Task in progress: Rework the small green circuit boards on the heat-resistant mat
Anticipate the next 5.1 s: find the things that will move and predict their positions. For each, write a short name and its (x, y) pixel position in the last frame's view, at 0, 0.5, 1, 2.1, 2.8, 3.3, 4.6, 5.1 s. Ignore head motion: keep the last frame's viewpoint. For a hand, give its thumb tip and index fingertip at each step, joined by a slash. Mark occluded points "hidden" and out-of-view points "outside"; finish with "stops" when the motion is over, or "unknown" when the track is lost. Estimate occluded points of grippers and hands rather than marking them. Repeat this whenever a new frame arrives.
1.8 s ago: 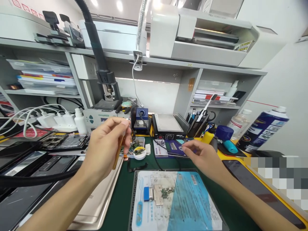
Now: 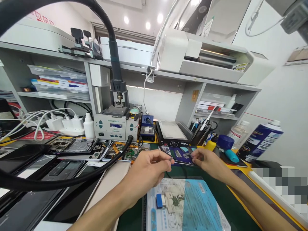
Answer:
scalpel with gold handle: (171, 160) (175, 165) (177, 172) stops
small gray sharpening stone: (192, 156) (188, 165) (184, 172) (184, 174) (184, 174) (185, 174) (185, 174) (190, 170)
left hand: (174, 164)/(172, 167) (179, 168)/(178, 171) (183, 173)/(181, 182) stops
right hand: (190, 157)/(191, 157) (192, 168)/(188, 165) (185, 174)/(186, 180) (186, 176)/(188, 185) (186, 178)/(189, 185) (186, 179)/(189, 186) (187, 178)/(189, 186) (192, 173)/(190, 172)

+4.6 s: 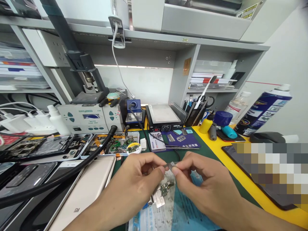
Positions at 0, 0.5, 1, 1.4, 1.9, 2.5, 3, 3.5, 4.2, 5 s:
scalpel with gold handle: (166, 166) (164, 164) (156, 158) (153, 159) (159, 156) (164, 165) (156, 169) stops
small gray sharpening stone: (172, 166) (178, 161) (173, 158) (170, 164) (172, 165) (169, 169) (169, 167) stops
left hand: (170, 167)/(169, 178) (171, 166)/(169, 176) (172, 160)/(164, 166) (170, 166)/(163, 174) (161, 159)/(166, 173) (163, 164)/(163, 184) (168, 169)/(168, 189) (169, 166)/(166, 188) (169, 165)/(170, 187) (169, 164)/(167, 189)
right hand: (176, 168)/(179, 178) (182, 163)/(179, 162) (179, 168)/(171, 167) (170, 167)/(171, 166) (169, 171)/(175, 182) (167, 170)/(169, 184) (168, 166)/(173, 186) (168, 166)/(172, 185) (168, 161)/(172, 183) (168, 162)/(171, 183)

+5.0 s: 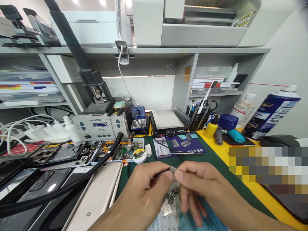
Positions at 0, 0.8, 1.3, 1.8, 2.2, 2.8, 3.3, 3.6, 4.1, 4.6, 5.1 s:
small gray sharpening stone: (173, 171) (173, 171) (173, 171) (173, 172) (174, 172) (176, 179) (175, 181) (174, 180) (173, 177) stops
left hand: (172, 170)/(172, 195) (173, 170)/(174, 193) (174, 169)/(171, 194) (174, 169)/(170, 195) (174, 169)/(170, 194) (176, 172)/(182, 179) (177, 178)/(180, 178) (177, 178)/(180, 177) (177, 179)/(180, 188) (176, 181)/(182, 182) (175, 181)/(181, 179)
right hand: (172, 168)/(176, 189) (172, 169)/(175, 190) (173, 168)/(175, 189) (172, 169)/(175, 189) (173, 170)/(177, 189) (171, 174)/(178, 204) (172, 173)/(178, 201) (172, 172)/(180, 202) (172, 169)/(179, 198) stops

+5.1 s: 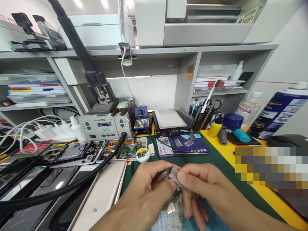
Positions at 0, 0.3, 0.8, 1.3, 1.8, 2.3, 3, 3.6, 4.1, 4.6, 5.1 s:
left hand: (179, 180)/(184, 178) (179, 179)/(184, 180) (179, 178)/(185, 180) (179, 180)/(184, 181) (182, 180)/(185, 183) (181, 180)/(184, 181) (182, 181)/(187, 183) (184, 182)/(188, 185) (182, 182)/(187, 183) (181, 183)/(185, 186) (183, 184)/(183, 187)

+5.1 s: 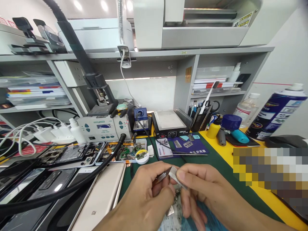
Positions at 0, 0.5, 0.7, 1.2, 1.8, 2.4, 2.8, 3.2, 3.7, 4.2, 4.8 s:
scalpel with gold handle: (162, 176) (162, 176) (162, 177) (162, 176) (173, 177) hidden hidden hidden (173, 175) stops
small gray sharpening stone: (175, 175) (175, 175) (175, 175) (177, 172) (180, 182) (180, 184) (179, 183) (179, 182) (178, 181) stops
left hand: (182, 186)/(181, 188) (182, 184)/(183, 186) (182, 187)/(181, 189) (177, 180)/(177, 190) (169, 178)/(174, 199) (171, 180)/(166, 204) (172, 179)/(166, 202) (171, 178)/(170, 203) (171, 176)/(166, 200) (168, 175)/(165, 196) (171, 176)/(168, 200)
right hand: (174, 167)/(178, 196) (175, 168)/(179, 196) (174, 167)/(178, 193) (176, 164)/(183, 190) (178, 180)/(188, 197) (179, 180)/(189, 197) (179, 180)/(190, 198) (177, 178)/(189, 196) (174, 173)/(187, 195) (176, 170)/(189, 191) (174, 172)/(186, 194)

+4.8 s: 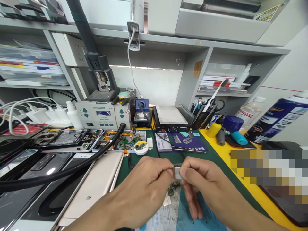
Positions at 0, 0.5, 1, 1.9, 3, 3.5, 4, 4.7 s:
small gray sharpening stone: (178, 173) (178, 171) (177, 170) (175, 169) (181, 168) (176, 171) (174, 169) (172, 170)
left hand: (171, 169)/(167, 192) (170, 167)/(166, 189) (174, 165)/(173, 190) (173, 161)/(170, 184) (173, 162)/(180, 177) (168, 163)/(177, 180) (166, 166)/(175, 182) (167, 166)/(174, 184)
right hand: (175, 165)/(185, 187) (178, 163)/(186, 186) (176, 164)/(181, 185) (175, 164)/(185, 192) (181, 160)/(187, 182) (176, 164)/(179, 187) (174, 163)/(177, 186) (174, 165)/(177, 187)

